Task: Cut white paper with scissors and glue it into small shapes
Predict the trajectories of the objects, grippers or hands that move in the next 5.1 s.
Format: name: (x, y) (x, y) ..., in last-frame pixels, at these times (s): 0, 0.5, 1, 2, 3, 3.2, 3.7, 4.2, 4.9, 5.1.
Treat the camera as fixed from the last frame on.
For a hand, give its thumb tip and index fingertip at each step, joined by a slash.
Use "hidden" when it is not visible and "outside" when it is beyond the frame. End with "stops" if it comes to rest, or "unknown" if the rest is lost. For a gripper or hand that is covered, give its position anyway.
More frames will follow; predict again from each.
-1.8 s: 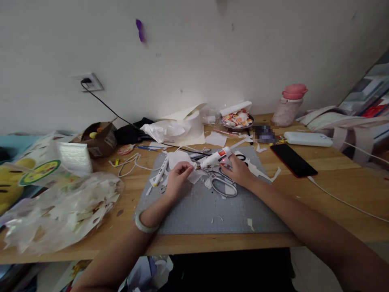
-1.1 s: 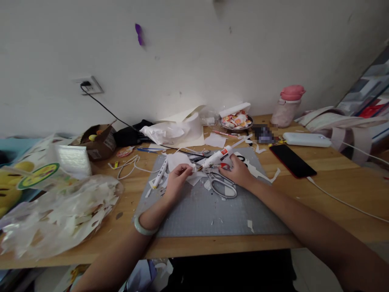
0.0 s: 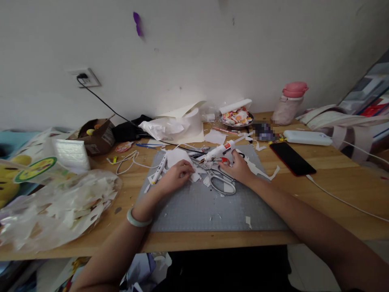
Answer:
left hand: (189, 174)/(195, 176) (195, 177)/(200, 173) (195, 179)/(201, 177) (197, 184)/(201, 179) (200, 183)/(199, 180) (199, 181)/(200, 180) (200, 183)/(200, 181) (197, 181)/(200, 180) stops

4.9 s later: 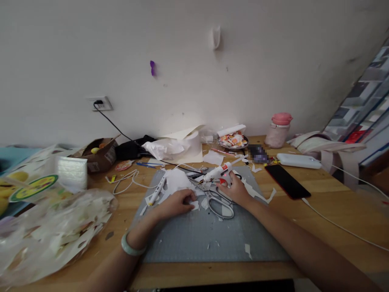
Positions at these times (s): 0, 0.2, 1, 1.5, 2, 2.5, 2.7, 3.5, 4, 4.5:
left hand: (192, 206)/(193, 203) (193, 206)/(192, 203) (192, 204)/(192, 207) (193, 195)/(193, 197) (191, 189)/(190, 192) stops

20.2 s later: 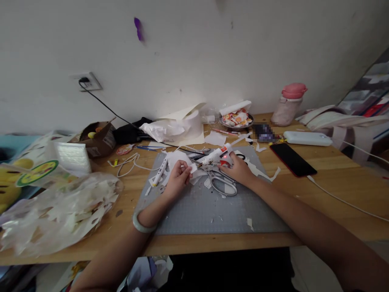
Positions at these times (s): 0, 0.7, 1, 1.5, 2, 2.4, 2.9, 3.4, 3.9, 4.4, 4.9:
small white paper piece: (193, 168) (192, 168) (193, 169) (191, 167) (193, 168) (191, 166) (191, 165) (192, 168) (192, 167) (196, 172) (198, 178)
left hand: (193, 167)/(186, 169) (191, 166)/(185, 168) (193, 167)/(186, 169) (191, 166)/(185, 167) (192, 166)/(186, 168) (190, 164)/(184, 166) (191, 165)/(185, 165) (191, 167)/(187, 165) (191, 167)/(188, 168) (193, 170)/(194, 170) (201, 187)/(200, 176)

